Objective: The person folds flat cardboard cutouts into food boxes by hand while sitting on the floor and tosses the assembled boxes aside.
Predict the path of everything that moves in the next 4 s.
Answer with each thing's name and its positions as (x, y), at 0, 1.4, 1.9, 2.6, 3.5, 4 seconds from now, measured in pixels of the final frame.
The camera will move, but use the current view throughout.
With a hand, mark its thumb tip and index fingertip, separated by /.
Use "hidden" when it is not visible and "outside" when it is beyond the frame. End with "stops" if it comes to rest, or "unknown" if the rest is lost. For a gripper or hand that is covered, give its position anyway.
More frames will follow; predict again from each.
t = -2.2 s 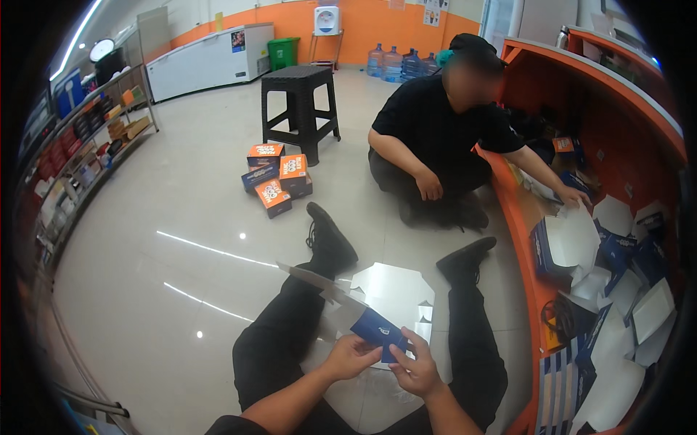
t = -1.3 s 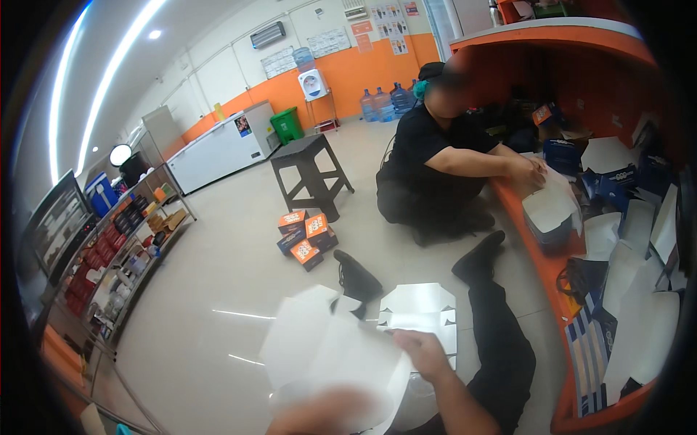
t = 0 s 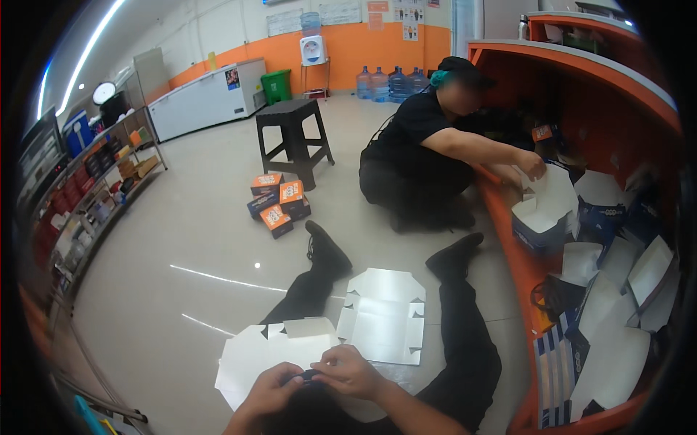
blue and white cardboard food box: (279, 359) (292, 340) (303, 326) (315, 332) (335, 333) (330, 351)
left hand: (300, 375)/(302, 373) (282, 367)/(271, 356) (289, 361)/(285, 351) (299, 359)/(282, 334) (308, 367)/(307, 353) (329, 372)/(316, 350)
right hand: (318, 377)/(315, 365) (311, 371)/(308, 365) (308, 372)/(305, 367) (358, 335)/(363, 317) (391, 315)/(376, 305) (358, 342)/(357, 332)

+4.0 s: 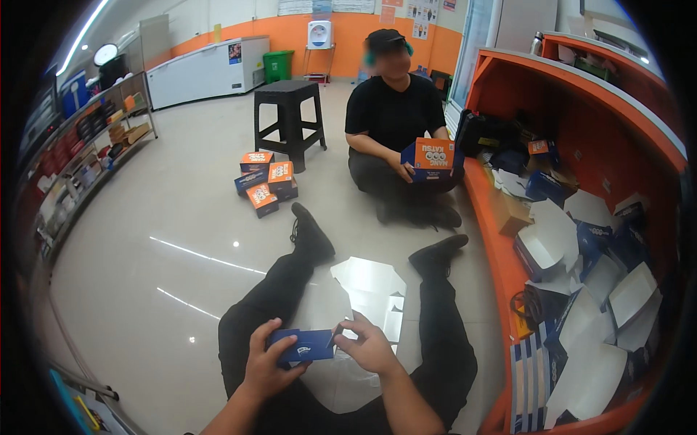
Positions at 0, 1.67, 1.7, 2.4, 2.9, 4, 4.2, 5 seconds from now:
blue and white cardboard food box: (370, 296) (370, 296) (370, 296) (356, 302) (352, 302) (334, 288) (310, 285) (352, 292)
left hand: (305, 361)/(294, 337) (333, 350)/(324, 330) (333, 349)/(323, 329) (337, 333)/(324, 313) (345, 337)/(340, 316) (331, 298)/(340, 297) (325, 301)/(333, 298) (340, 323)/(336, 303)
right hand: (336, 333)/(336, 322) (392, 327)/(407, 323) (387, 332)/(403, 328) (385, 335)/(402, 327) (373, 330)/(382, 319) (351, 334)/(362, 301) (358, 336)/(358, 320) (372, 342)/(363, 333)

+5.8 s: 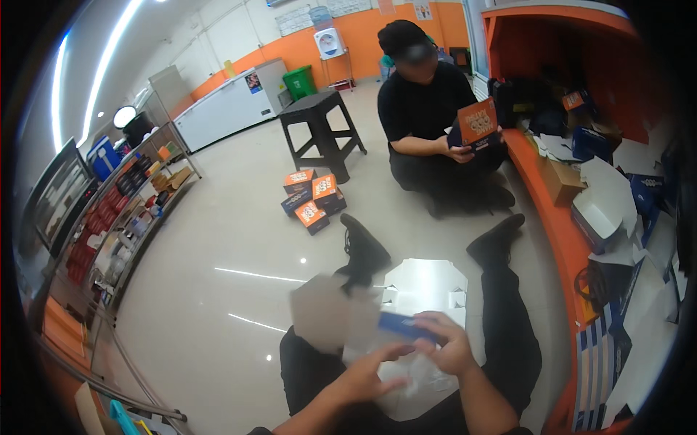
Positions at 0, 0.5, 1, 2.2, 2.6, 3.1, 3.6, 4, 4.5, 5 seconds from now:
blue and white cardboard food box: (365, 321) (370, 348) (376, 354) (376, 340) (383, 340) (400, 341) (394, 309) (401, 316) (409, 314) (403, 334)
left hand: (407, 378)/(406, 343) (386, 362)/(386, 355) (387, 351)/(393, 354) (376, 360)/(368, 352) (372, 361)/(376, 363) (383, 364)/(382, 353) (379, 347)/(357, 320) (384, 354)/(377, 334) (381, 348)/(344, 317) (392, 366)/(389, 344)
right hand: (416, 341)/(414, 322) (414, 334)/(411, 319) (404, 356)/(406, 342) (405, 358)/(404, 351) (395, 361)/(392, 356) (392, 358)/(390, 354) (474, 296)/(478, 287) (463, 295)/(454, 282) (463, 306)/(456, 301) (407, 335)/(413, 320)

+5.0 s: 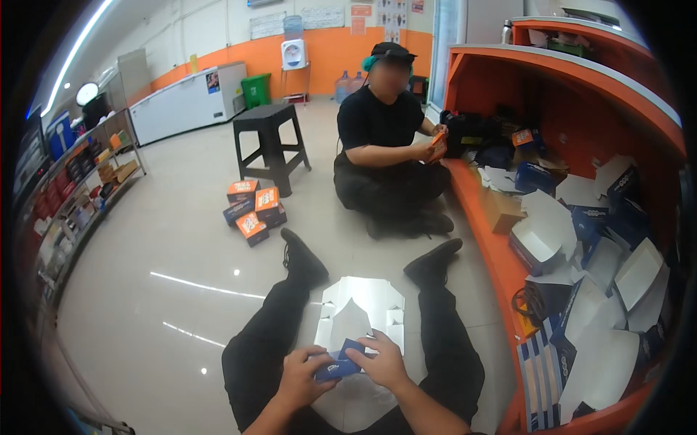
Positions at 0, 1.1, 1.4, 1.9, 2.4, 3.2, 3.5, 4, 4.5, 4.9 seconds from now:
blue and white cardboard food box: (344, 348) (589, 184) stops
blue and white cardboard food box: (365, 304) (365, 304) (365, 304) (365, 304) (348, 303) (346, 310) (343, 309) (347, 311) (340, 301) (288, 325)
left hand: (335, 379)/(331, 358) (339, 358)/(328, 343) (331, 352)/(309, 331) (338, 352)/(319, 334) (327, 342)/(319, 330) (330, 335)/(312, 323) (337, 347)/(329, 330) (357, 363)/(345, 338) (362, 326)/(339, 308) (364, 326)/(370, 324)
right hand: (348, 349)/(353, 335) (448, 286)/(456, 277) (387, 351)/(407, 334) (379, 351)/(400, 336) (395, 343)/(400, 335) (400, 336)/(403, 332) (381, 341)/(390, 330) (364, 350)/(382, 330) (402, 323)/(403, 311) (405, 370)/(408, 347)

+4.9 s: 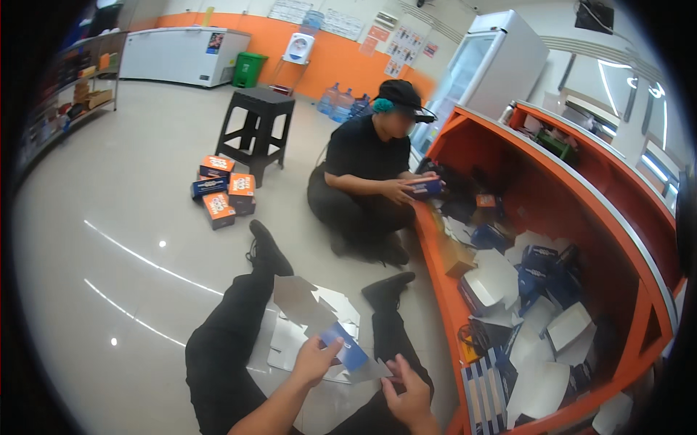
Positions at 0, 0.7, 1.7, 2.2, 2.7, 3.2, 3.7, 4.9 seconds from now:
blue and white cardboard food box: (330, 332) (335, 335) (358, 360) (385, 391) (351, 384) (358, 381) (361, 385) (375, 374)
left hand: (338, 337)/(340, 335) (361, 363)/(362, 343) (351, 423)/(378, 390) (373, 388)/(378, 382) (374, 386)/(376, 389) (350, 379)/(349, 373) (350, 387)/(352, 378) (372, 397)/(381, 377)
right hand: (382, 378)/(390, 358) (380, 388)/(378, 379) (423, 358)/(417, 352) (389, 388)/(400, 371) (384, 394)/(392, 384) (396, 387)/(402, 381) (371, 394)/(377, 387) (378, 392)/(382, 384)

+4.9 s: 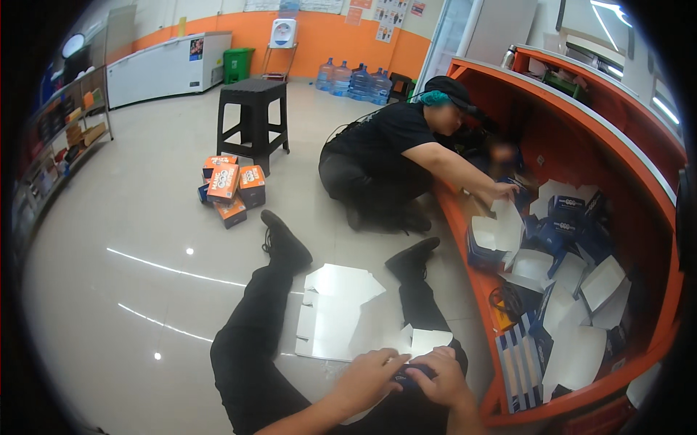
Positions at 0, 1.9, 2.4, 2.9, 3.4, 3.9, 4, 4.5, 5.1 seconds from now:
blue and white cardboard food box: (403, 353) (330, 355) (328, 363) (316, 366) (501, 246) (608, 292) stops
left hand: (401, 379)/(408, 357) (326, 380)/(329, 359) (317, 384)/(318, 367) (316, 384)/(309, 375) (303, 359)/(297, 334) (323, 372)/(324, 354) (322, 365)/(319, 343) (313, 344)/(291, 330) (317, 335)/(312, 327)
right hand: (407, 374)/(411, 364) (342, 353)/(349, 343) (337, 360)/(333, 351) (330, 378)/(326, 351) (549, 283)/(548, 274) (430, 316)/(431, 302) (413, 311)/(413, 299) (363, 349)/(375, 341) (364, 333)/(365, 332)

